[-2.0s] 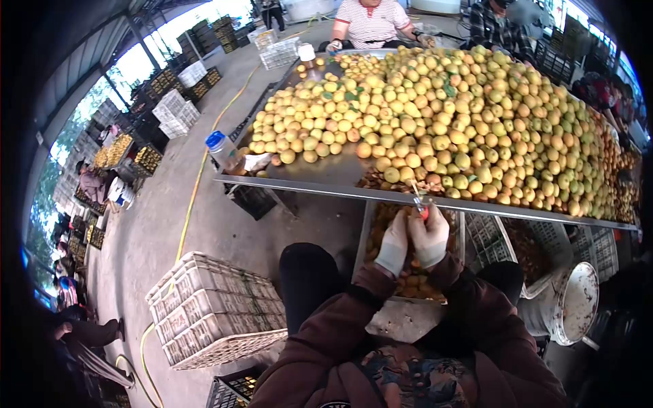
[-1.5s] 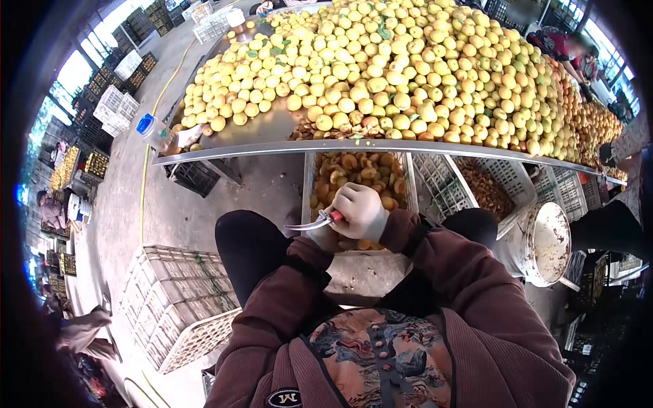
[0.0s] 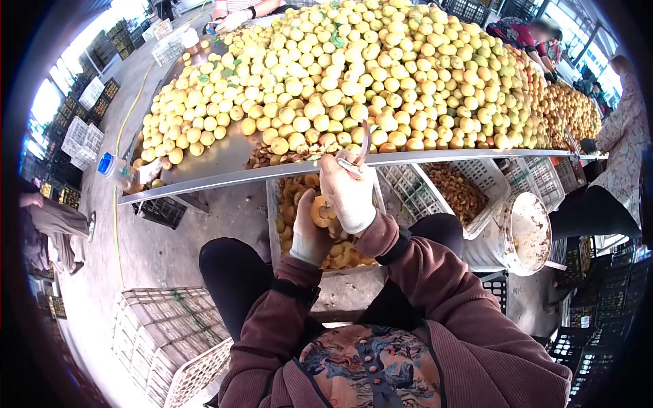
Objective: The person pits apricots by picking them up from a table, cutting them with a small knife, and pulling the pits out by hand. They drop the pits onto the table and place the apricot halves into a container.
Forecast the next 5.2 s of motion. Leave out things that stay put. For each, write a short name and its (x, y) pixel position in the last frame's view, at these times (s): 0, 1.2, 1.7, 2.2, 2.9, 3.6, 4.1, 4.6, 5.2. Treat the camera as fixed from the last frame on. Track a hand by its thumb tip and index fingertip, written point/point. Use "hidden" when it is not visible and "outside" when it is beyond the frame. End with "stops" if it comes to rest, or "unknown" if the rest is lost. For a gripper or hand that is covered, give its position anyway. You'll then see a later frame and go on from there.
small curved knife with red handle: (357, 161) (303, 190) (389, 109) (343, 142) (325, 172) (329, 170) (329, 175) (326, 173) (330, 169)
orange-yellow apricot: (322, 211) (298, 202) hidden hidden hidden hidden hidden hidden hidden
yellow apricot: (280, 146) (280, 146) (280, 146) (287, 136) (310, 159) (311, 159) (310, 157) (318, 157) (322, 153)
left hand: (337, 216)/(318, 192) (287, 189)/(306, 184) (319, 194)/(308, 187) (293, 144)/(279, 130) (312, 169)/(305, 144) (313, 165)/(309, 147) (316, 165)/(305, 141) (320, 164)/(319, 152) (321, 155)/(323, 143)
right hand: (322, 158)/(335, 171) (296, 203)/(308, 187) (378, 113)/(376, 123) (340, 156)/(338, 165) (321, 189)/(327, 193) (325, 184)/(333, 185) (326, 189)/(334, 188) (322, 185)/(334, 178) (325, 180)/(331, 174)

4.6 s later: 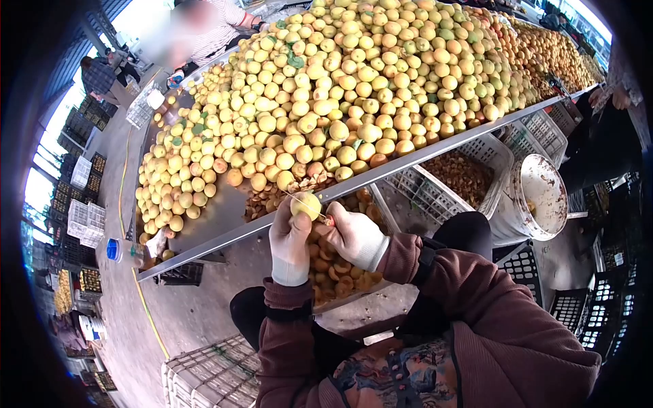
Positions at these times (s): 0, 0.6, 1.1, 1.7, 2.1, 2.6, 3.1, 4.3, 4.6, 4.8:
small curved knife with red handle: (319, 215) (322, 209) (322, 212) (322, 218) (320, 218) (312, 228) (327, 193) (379, 160) (357, 161) (326, 178)
yellow apricot: (305, 206) (308, 200) (310, 201) (310, 209) (307, 206) (295, 209) hidden (336, 224) hidden hidden
left hand: (308, 216)/(306, 197) (307, 204)/(306, 187) (306, 203)/(313, 192) (317, 209)/(308, 198) (295, 209)/(304, 198) (296, 211)/(296, 201) (312, 208)/(322, 203) (351, 229)/(331, 212) (303, 218)/(322, 207) (313, 216)/(325, 206)
right hand: (318, 229)/(329, 216) (320, 222)/(325, 212) (321, 223)/(326, 213) (324, 230)/(335, 196) (322, 230)/(328, 214) (322, 235)/(327, 223) (326, 205)/(334, 210) (348, 173)/(348, 187) (336, 167)/(330, 164) (316, 179)/(313, 174)

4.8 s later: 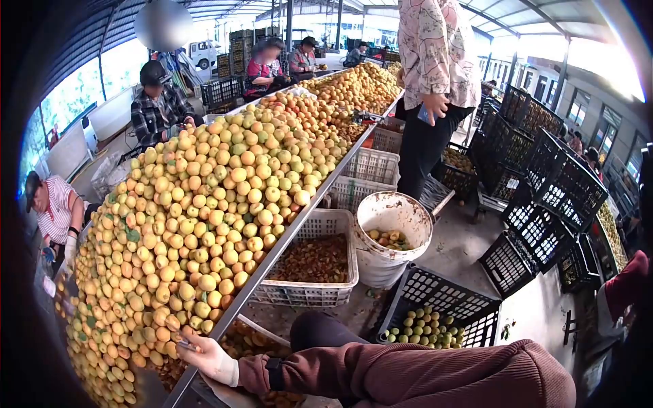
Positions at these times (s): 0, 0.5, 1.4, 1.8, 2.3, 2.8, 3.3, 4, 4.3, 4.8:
small curved knife with red handle: (186, 343) (191, 354) (195, 330) (215, 387) (195, 276) (182, 342) (185, 346) (195, 358) (194, 367) (195, 368)
yellow apricot: hidden hidden hidden hidden hidden (192, 366) (186, 371) (191, 375) (194, 380) (195, 384)
left hand: (199, 372)/(206, 360) (213, 366)/(227, 375) (228, 372)/(210, 367) (221, 373)/(209, 366) (208, 375)/(204, 367) (192, 373)/(184, 356) (195, 381)/(175, 357) (207, 381)/(176, 362) (211, 390)/(181, 366) (204, 393)/(188, 370)
right hand: (178, 348)/(176, 343) (188, 366)/(189, 367) (195, 342)/(200, 345) (222, 386)/(209, 373) (195, 287)/(199, 273) (188, 359)/(190, 356) (192, 358)/(197, 361) (204, 369)/(202, 370) (205, 379)/(202, 377) (203, 379)/(202, 380)

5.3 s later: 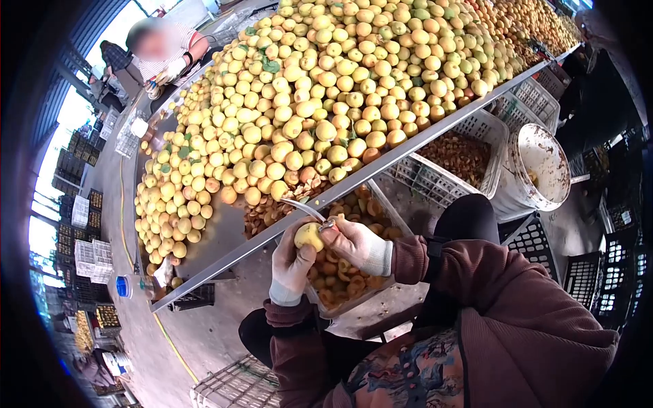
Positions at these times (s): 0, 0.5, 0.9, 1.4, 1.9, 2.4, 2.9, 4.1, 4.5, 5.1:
small curved knife with red handle: (320, 218) (312, 226) (314, 222) (311, 215) (317, 223) (312, 225) (321, 197) (318, 250) (326, 233) (337, 209)
yellow apricot: (310, 238) (291, 226) (297, 221) (296, 212) (301, 208) (303, 214) (298, 222) hidden hidden (338, 258)
left hand: (313, 249)/(310, 221) (286, 241)/(284, 209) (298, 231)/(292, 202) (294, 217)/(292, 200) (288, 214)/(313, 200) (301, 214)/(311, 203) (306, 224)/(301, 212) (336, 237)/(348, 229) (348, 253)/(364, 249) (333, 262)/(331, 249)
right hand: (329, 226)/(320, 230) (320, 244)/(324, 238) (317, 241)/(318, 231) (314, 232)/(315, 225) (316, 237)/(321, 222) (319, 233)/(323, 202) (320, 216)/(335, 210) (335, 251)/(341, 239) (348, 301)/(353, 292) (330, 226)/(337, 232)

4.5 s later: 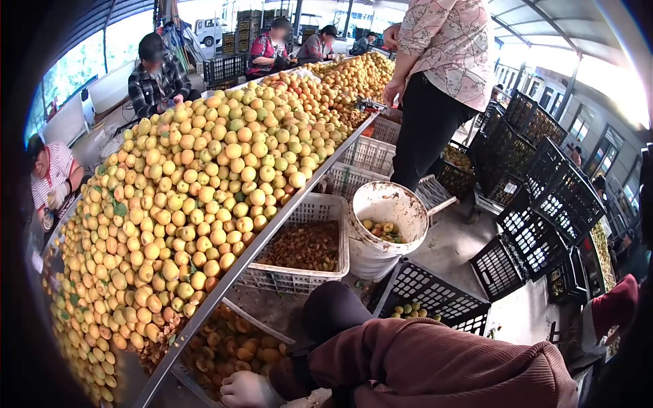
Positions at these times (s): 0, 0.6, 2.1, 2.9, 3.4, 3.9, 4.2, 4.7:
small curved knife with red handle: (189, 364) (190, 343) (194, 307) (192, 316) (185, 315) (192, 314) (202, 313) (216, 299)
yellow apricot: hidden (211, 381) hidden (198, 370) (203, 362) hidden hidden hidden
left hand: (226, 374)/(238, 366) (208, 385)/(202, 375) (190, 364)/(206, 365) (203, 368)/(189, 358) (204, 366)/(188, 360) (194, 360)/(200, 346) (209, 357)/(222, 363) (226, 349)/(205, 343)
right hand: outside/(233, 405) (192, 357)/(198, 361) (181, 327)/(188, 337) (170, 316)/(187, 340) (167, 315)/(184, 339) (179, 337)/(183, 342) (192, 331)/(200, 341) (205, 310)/(206, 316)

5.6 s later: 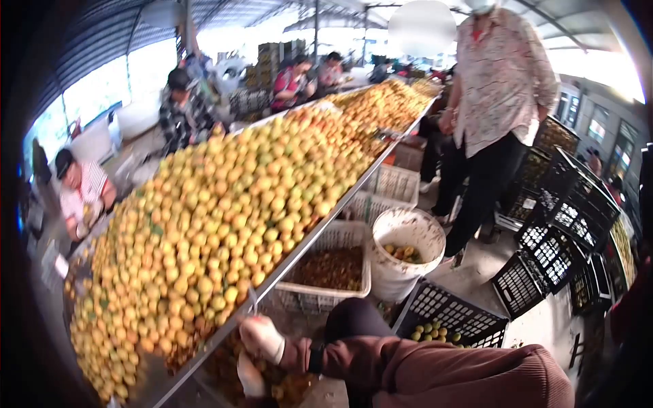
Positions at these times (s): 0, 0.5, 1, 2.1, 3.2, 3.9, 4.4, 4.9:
small curved knife with red handle: (253, 308) (252, 307) (237, 312) (237, 323) (234, 310) (235, 316) (233, 323) (226, 336)
yellow apricot: hidden (241, 359) (231, 358) (231, 359) (239, 359) (220, 360) (232, 363) (227, 363)
left hand: (247, 351)/(253, 341) (254, 358)/(232, 348) (240, 356)/(219, 346) (240, 357)/(217, 348) (237, 357)/(225, 346) (221, 363)/(215, 352) (233, 367)/(228, 359) (244, 361)/(221, 353)
right hand: (241, 318)/(248, 333) (232, 310)/(245, 329) (220, 320)/(231, 333) (216, 325)/(225, 338) (221, 313)/(232, 330) (220, 320)/(231, 337) (215, 325)/(221, 334) (207, 339)/(212, 344)

